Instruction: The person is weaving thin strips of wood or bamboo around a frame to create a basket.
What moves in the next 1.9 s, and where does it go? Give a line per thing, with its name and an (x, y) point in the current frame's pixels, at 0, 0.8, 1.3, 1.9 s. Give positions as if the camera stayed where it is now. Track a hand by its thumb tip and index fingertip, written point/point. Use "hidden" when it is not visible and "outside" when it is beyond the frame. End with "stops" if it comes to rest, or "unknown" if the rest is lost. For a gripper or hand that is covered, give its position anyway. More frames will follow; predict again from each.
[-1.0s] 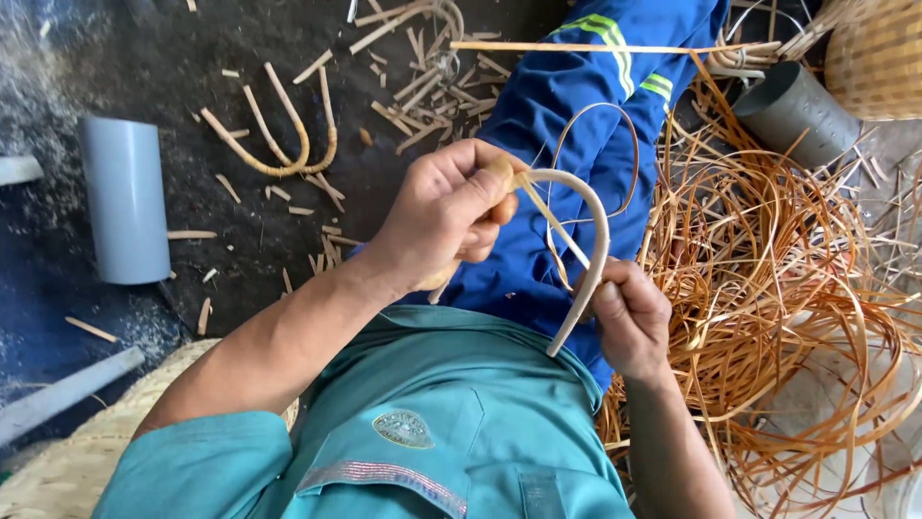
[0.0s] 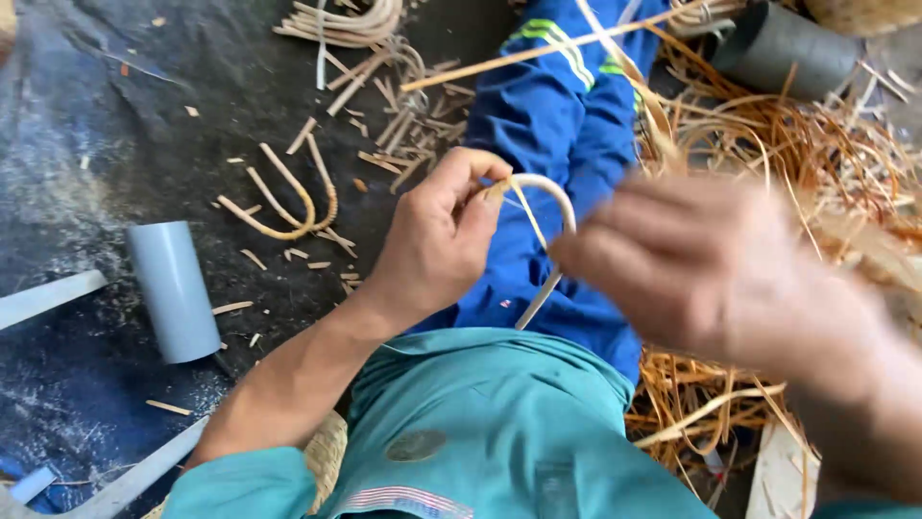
U-shaped bent cane frame: (539, 180) (532, 108) (578, 214) (549, 130)
thin flat wrapping strip: (533, 219) (533, 183) (572, 135) (537, 204)
left hand: (500, 196)/(507, 186) (462, 135)/(466, 118) (540, 215)/(553, 213) (503, 157)/(517, 136)
right hand: (582, 254)/(566, 241) (570, 253)/(559, 250) (598, 86)/(596, 86) (557, 260)/(547, 252)

